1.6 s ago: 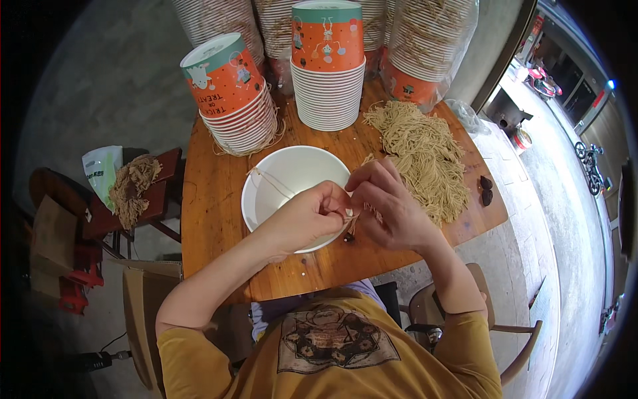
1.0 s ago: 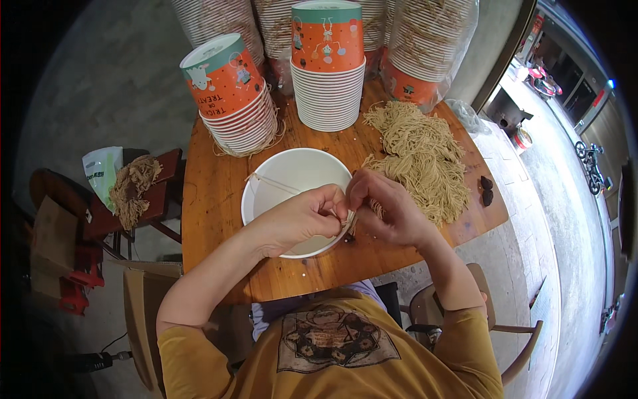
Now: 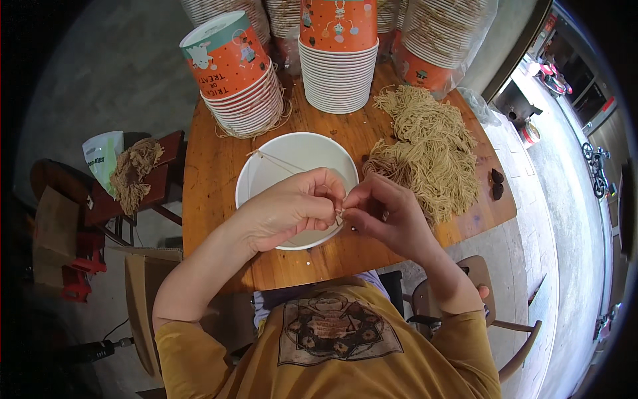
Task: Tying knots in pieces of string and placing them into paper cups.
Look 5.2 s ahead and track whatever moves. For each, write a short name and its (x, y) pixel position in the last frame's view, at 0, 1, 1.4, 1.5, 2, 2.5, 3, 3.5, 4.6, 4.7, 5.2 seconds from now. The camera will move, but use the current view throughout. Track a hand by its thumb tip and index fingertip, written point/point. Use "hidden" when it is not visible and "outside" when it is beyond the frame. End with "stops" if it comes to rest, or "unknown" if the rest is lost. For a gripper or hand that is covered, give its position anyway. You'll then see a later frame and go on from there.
piece of tan twine: (297, 169) (300, 175) (303, 177) (302, 178) (303, 180) (304, 180) (296, 178) (300, 179) (304, 168) (304, 168) (295, 165)
left hand: (333, 220)/(342, 200) (357, 228)/(344, 208) (355, 245)/(344, 185) (352, 239)/(347, 184) (339, 235)/(336, 211) (339, 230)/(334, 213) (334, 223)/(329, 211) (346, 225)/(340, 225) (330, 219)/(327, 213) (328, 218)/(325, 212) (332, 217)/(328, 204)

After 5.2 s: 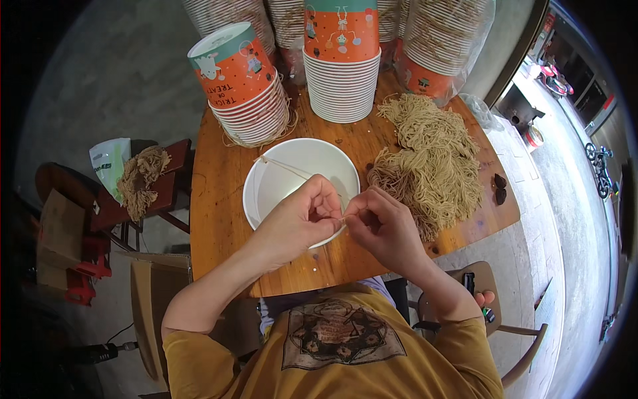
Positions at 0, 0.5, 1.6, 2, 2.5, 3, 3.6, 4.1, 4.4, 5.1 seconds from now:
orange Halloween paper bucket: (301, 192) (301, 192) (304, 196) (306, 197) (297, 199) (295, 199) (289, 198) (281, 195) (277, 233) (197, 24)
piece of tan twine: (301, 174) (300, 175) (301, 184) (302, 185) (298, 190) (297, 191) (301, 197) (287, 191) (280, 184) (237, 78)
left hand: (337, 224)/(334, 210) (335, 218)/(330, 201) (345, 214)/(340, 203) (350, 218)/(345, 207) (345, 212)/(345, 206) (334, 212)/(336, 211) (335, 231)/(325, 224) (328, 247)/(338, 227) (299, 234)/(313, 203) (179, 47)/(161, 43)
right hand: (348, 222)/(353, 215) (352, 219)/(351, 214) (367, 213)/(369, 204) (361, 217)/(365, 209) (356, 211)/(360, 202) (359, 217)/(360, 211) (373, 203)/(369, 195) (341, 233)/(330, 225) (364, 188)/(351, 173) (269, 31)/(268, 45)

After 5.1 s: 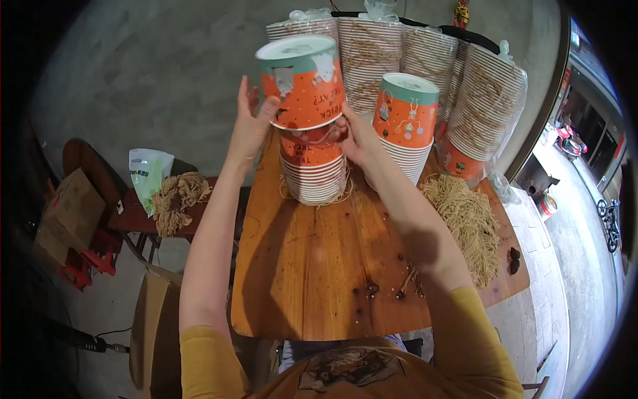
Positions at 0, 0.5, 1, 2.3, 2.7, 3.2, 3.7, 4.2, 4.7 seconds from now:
orange Halloween paper bucket: (302, 85) (305, 128) (310, 128) stops
orange Halloween paper bucket: (406, 111) (406, 111) (401, 110) (456, 66) (399, 165) (342, 223) (328, 231) (338, 229) (344, 232)
orange Halloween paper bucket: hidden hidden hidden (414, 92) (409, 125) stops
piece of tan twine: hidden hidden hidden hidden hidden (413, 247) (405, 266) (369, 264) (379, 292)
left hand: (272, 96)/(245, 82) (294, 147)/(269, 123) (294, 163)/(270, 138) (380, 101)/(369, 95) (361, 163)/(369, 142) (350, 240)/(344, 231) (342, 251)/(347, 238) (356, 265)/(367, 241) (369, 302)/(377, 291)
right hand: (343, 103)/(341, 115) (353, 149)/(353, 150) (389, 90)/(400, 74) (490, 37)/(495, 25) (466, 166)/(458, 139) (426, 250)/(418, 242) (402, 264)/(401, 264) (373, 269)/(363, 272) (393, 290)/(385, 292)

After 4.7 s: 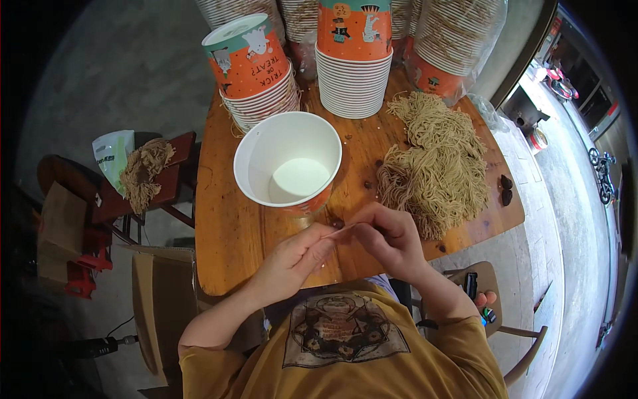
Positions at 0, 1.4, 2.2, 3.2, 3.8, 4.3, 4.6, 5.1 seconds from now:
orange Halloween paper bucket: (288, 163) (291, 162) (291, 162) (284, 162) (294, 165) (297, 165) stops
piece of tan twine: (339, 231) (333, 196) (324, 193) (333, 176) (343, 164) (341, 178) (341, 189) (349, 183)
left hand: (328, 245)/(338, 230) (306, 204)/(309, 186) (311, 188)/(318, 173) (330, 153)/(329, 157) (339, 170)/(340, 177) (338, 172)/(341, 175) (336, 180)/(343, 177) (336, 190)/(343, 182)
right hand: (355, 228)/(347, 231) (335, 201)/(338, 207) (325, 194)/(329, 200) (339, 182)/(344, 178) (345, 164)/(351, 164) (339, 188)/(348, 188) (335, 196)/(342, 193) (362, 178)/(361, 180)

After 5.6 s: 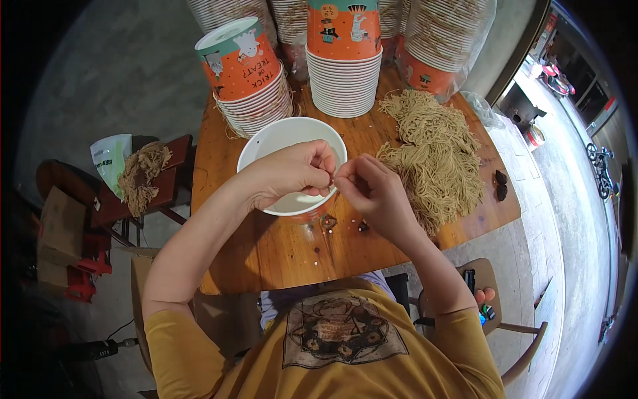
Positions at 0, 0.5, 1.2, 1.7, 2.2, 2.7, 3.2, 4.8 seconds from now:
left hand: (325, 188)/(330, 173) (320, 187)/(332, 163) (327, 187)/(328, 175) (323, 188)/(320, 183) (321, 185)/(317, 182) (333, 184)/(329, 169) stops

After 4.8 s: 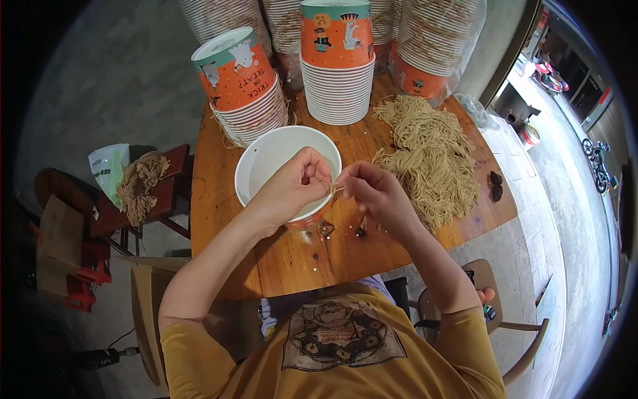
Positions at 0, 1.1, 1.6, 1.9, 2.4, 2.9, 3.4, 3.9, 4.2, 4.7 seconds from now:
piece of tan twine: (335, 188) (338, 182) (341, 184) (338, 185) (349, 185) (336, 192) (332, 189) (327, 190) (327, 188) (332, 191)
right hand: (344, 186)/(341, 186) (346, 173)/(342, 179) (348, 171)/(344, 176) (346, 173)/(341, 176) (352, 184)/(360, 174) (343, 193)/(349, 184) (339, 192)/(346, 186) (332, 194)/(340, 187) (336, 189)/(339, 182) (332, 195)/(341, 185)

